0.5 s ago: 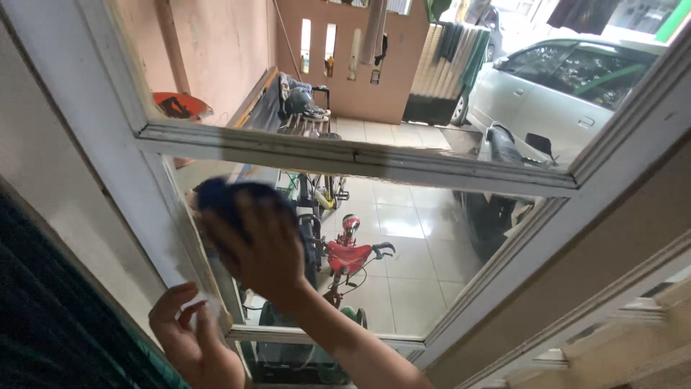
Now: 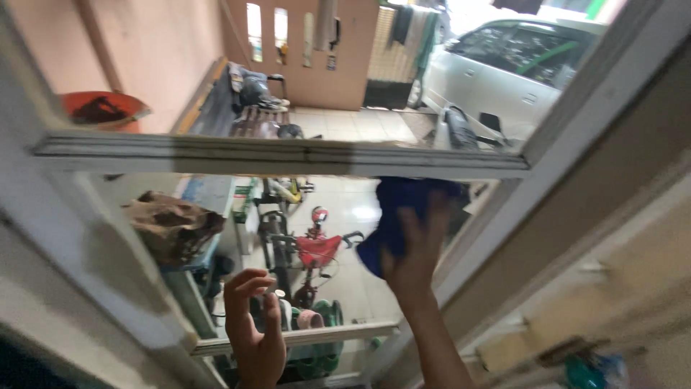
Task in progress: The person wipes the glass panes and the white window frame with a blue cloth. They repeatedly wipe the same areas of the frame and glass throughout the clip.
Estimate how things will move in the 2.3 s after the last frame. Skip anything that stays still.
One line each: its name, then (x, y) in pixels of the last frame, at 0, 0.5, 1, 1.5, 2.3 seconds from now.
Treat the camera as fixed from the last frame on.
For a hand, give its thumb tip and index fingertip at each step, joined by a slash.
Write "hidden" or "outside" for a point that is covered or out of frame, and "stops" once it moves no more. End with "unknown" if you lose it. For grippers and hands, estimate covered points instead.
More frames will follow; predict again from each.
dark blue cloth: (410, 216) (396, 241) (193, 270) (394, 319) outside
left hand: (265, 295)/(271, 288) (252, 314)/(226, 279) (135, 386)/(120, 357) (366, 364)/(356, 333) outside
right hand: (383, 248)/(398, 213) (367, 256)/(413, 228) (183, 293)/(140, 290) (398, 340)/(388, 321) outside/(552, 359)

